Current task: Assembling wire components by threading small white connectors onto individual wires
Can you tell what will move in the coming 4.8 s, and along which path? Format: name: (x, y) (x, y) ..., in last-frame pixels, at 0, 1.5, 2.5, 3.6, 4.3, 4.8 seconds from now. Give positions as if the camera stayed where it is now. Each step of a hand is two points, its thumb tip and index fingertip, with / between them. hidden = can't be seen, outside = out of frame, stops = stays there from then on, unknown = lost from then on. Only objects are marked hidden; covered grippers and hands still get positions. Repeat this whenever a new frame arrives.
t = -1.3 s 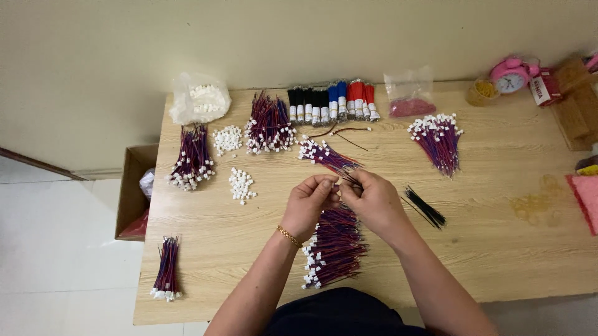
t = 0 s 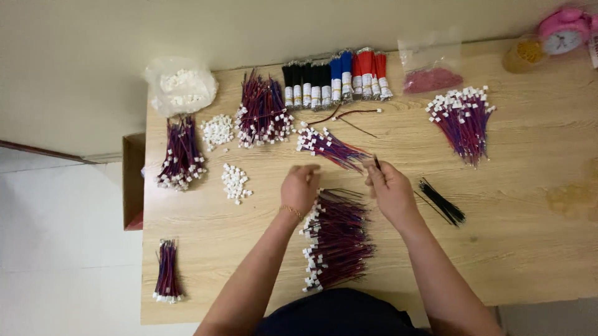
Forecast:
small bunch of black wires: (377, 164) (348, 197) (349, 215) (345, 201) (375, 159) (374, 174)
left hand: (320, 177)/(321, 170) (331, 200)/(333, 200) (321, 200)/(328, 192) (328, 196)/(333, 191) (309, 158)/(308, 152) (314, 153)/(311, 148)
right hand: (372, 168)/(365, 170) (343, 204)/(340, 204) (331, 220)/(334, 215) (333, 206)/(338, 202) (374, 167)/(367, 167) (365, 172)/(364, 174)

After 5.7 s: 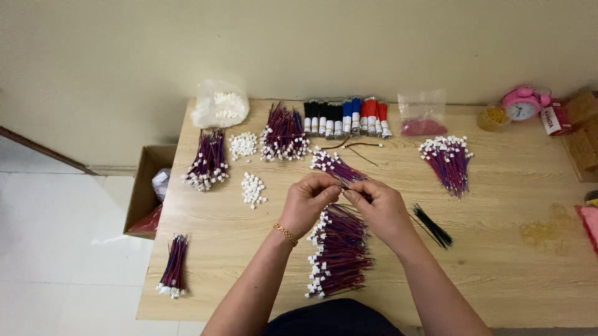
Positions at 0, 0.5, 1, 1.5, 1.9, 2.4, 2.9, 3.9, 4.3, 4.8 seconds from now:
small bunch of black wires: (362, 193) (367, 195) (367, 198) (367, 198) (368, 198) (365, 197) (398, 179) (374, 181) (369, 192) (367, 198)
colored wires with white connector: (344, 189) (345, 193) (343, 194) (347, 196) (349, 196) (351, 199) (341, 206) hidden hidden hidden
colored wires with white connector: hidden hidden hidden hidden hidden hidden hidden (341, 177) (348, 187) (343, 194)
left hand: (339, 188)/(338, 183) (337, 194)/(341, 187) (337, 195)/(339, 182) (340, 196)/(342, 182) (345, 198)/(344, 184) (349, 200)/(348, 188) (323, 209)/(322, 204) (335, 170)/(337, 166) (340, 191)/(340, 184) (333, 196)/(336, 188)
right hand: (349, 194)/(347, 187) (352, 195)/(355, 193) (352, 196)/(355, 191) (354, 199)/(357, 196) (358, 201)/(361, 196) (355, 203)/(358, 199) (396, 179)/(391, 182) (366, 181)/(367, 179) (358, 193)/(356, 189) (355, 197)/(353, 193)

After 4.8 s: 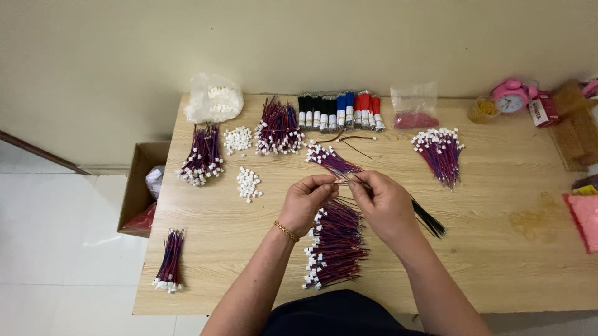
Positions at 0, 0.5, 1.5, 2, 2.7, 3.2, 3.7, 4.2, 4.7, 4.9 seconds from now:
small bunch of black wires: (364, 186) (359, 186) (356, 181) (348, 184) (366, 174) (372, 176) (358, 181) (352, 191) stops
colored wires with white connector: hidden hidden hidden hidden hidden (330, 162) (333, 176) (336, 187) stops
left hand: (330, 187)/(333, 179) (333, 187)/(334, 178) (339, 186)/(339, 177) (332, 196)/(332, 188) (322, 163)/(321, 160) (324, 160)/(326, 155) (325, 181)/(327, 170) (327, 186)/(332, 180) stops
right hand: (353, 185)/(351, 181) (348, 186)/(352, 185) (349, 185)/(352, 187) (351, 191)/(347, 189) (365, 177)/(365, 179) (366, 177)/(365, 176) (345, 174)/(346, 172) (344, 192)/(345, 192) stops

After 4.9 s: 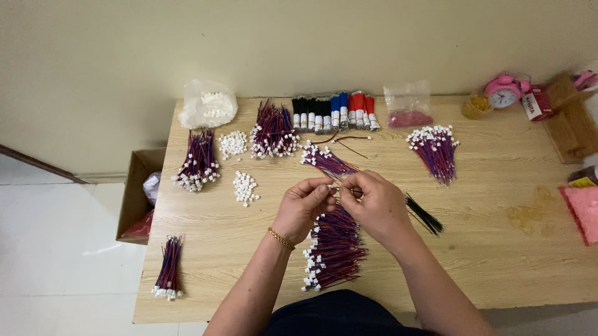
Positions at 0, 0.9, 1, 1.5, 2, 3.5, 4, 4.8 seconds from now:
small bunch of black wires: hidden hidden hidden (408, 203) (422, 176) (367, 178) (347, 174) (342, 186)
colored wires with white connector: (335, 189) (342, 198) (337, 197) (337, 197) hidden hidden hidden hidden
colored wires with white connector: hidden hidden hidden hidden hidden (320, 170) (323, 182) (322, 188)
left hand: (326, 187)/(331, 181) (330, 200)/(331, 196) (327, 208)/(327, 205) (315, 207)/(314, 200) (319, 186)/(319, 177) (315, 166)/(314, 160) (318, 183)/(317, 173) (316, 191)/(319, 181)
right hand: (344, 190)/(346, 190) (362, 200)/(364, 194) (398, 208)/(401, 196) (410, 205)/(417, 205) (426, 181)/(427, 180) (359, 177)/(357, 176) (337, 174)/(340, 169) (331, 188)/(334, 185)

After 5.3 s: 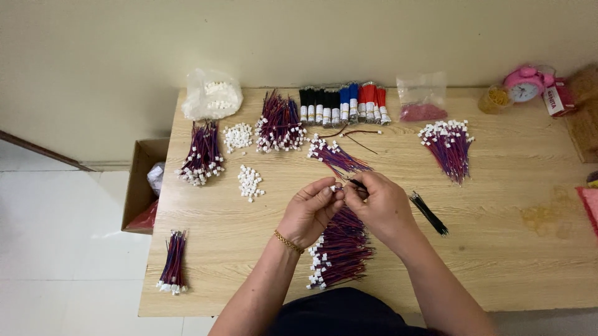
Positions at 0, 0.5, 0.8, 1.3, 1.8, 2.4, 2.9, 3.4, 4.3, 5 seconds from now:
small bunch of black wires: (358, 186) (355, 188) (386, 169) (381, 180) (371, 179) (357, 191) (359, 193) (349, 192) (387, 171) (371, 183)
colored wires with white connector: hidden hidden hidden (328, 170) (329, 172) (337, 192) (338, 196) (338, 194) hidden hidden
colored wires with white connector: hidden hidden hidden hidden hidden hidden hidden hidden (331, 161) (349, 178)
left hand: (329, 192)/(333, 182) (336, 193)/(339, 185) (328, 199)/(330, 193) (320, 167)/(320, 161) (320, 177)/(318, 170) (329, 193)/(331, 184) (333, 197)/(334, 188) (335, 198)/(337, 191) (328, 155)/(327, 153) (343, 178)/(346, 170)
right hand: (347, 188)/(351, 184) (343, 191)/(350, 190) (380, 169)/(374, 172) (369, 177)/(369, 176) (358, 179)/(359, 176) (345, 196)/(349, 192) (347, 196)/(351, 194) (342, 197)/(348, 196) (377, 166)/(375, 170) (355, 181)/(354, 181)

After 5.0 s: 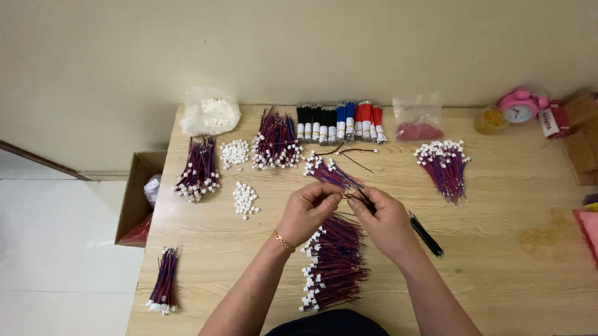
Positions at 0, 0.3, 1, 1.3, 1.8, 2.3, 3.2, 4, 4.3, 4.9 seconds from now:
small bunch of black wires: (366, 203) (363, 211) (365, 214) (366, 212) (353, 213) (401, 181) (381, 191) (357, 196) (355, 202) (356, 203)
colored wires with white connector: (346, 196) (343, 205) (343, 210) (347, 209) (340, 211) (341, 212) hidden hidden hidden hidden
colored wires with white connector: hidden hidden hidden hidden hidden hidden (346, 167) (336, 195) (334, 199) (338, 200)
left hand: (339, 197)/(342, 189) (336, 208)/(341, 206) (334, 207)/(345, 205) (338, 208)/(347, 205) (336, 212)/(344, 208) (329, 192)/(325, 190) (336, 163)/(337, 170) (325, 193)/(329, 187) (325, 196)/(329, 192) (328, 197)/(332, 194)
right hand: (351, 201)/(349, 200) (347, 213)/(346, 211) (350, 215)/(354, 212) (356, 213)/(359, 212) (344, 218)/(347, 221) (397, 182)/(389, 187) (370, 189)/(369, 190) (346, 198)/(346, 196) (341, 204)/(345, 203) (347, 203)/(352, 201)

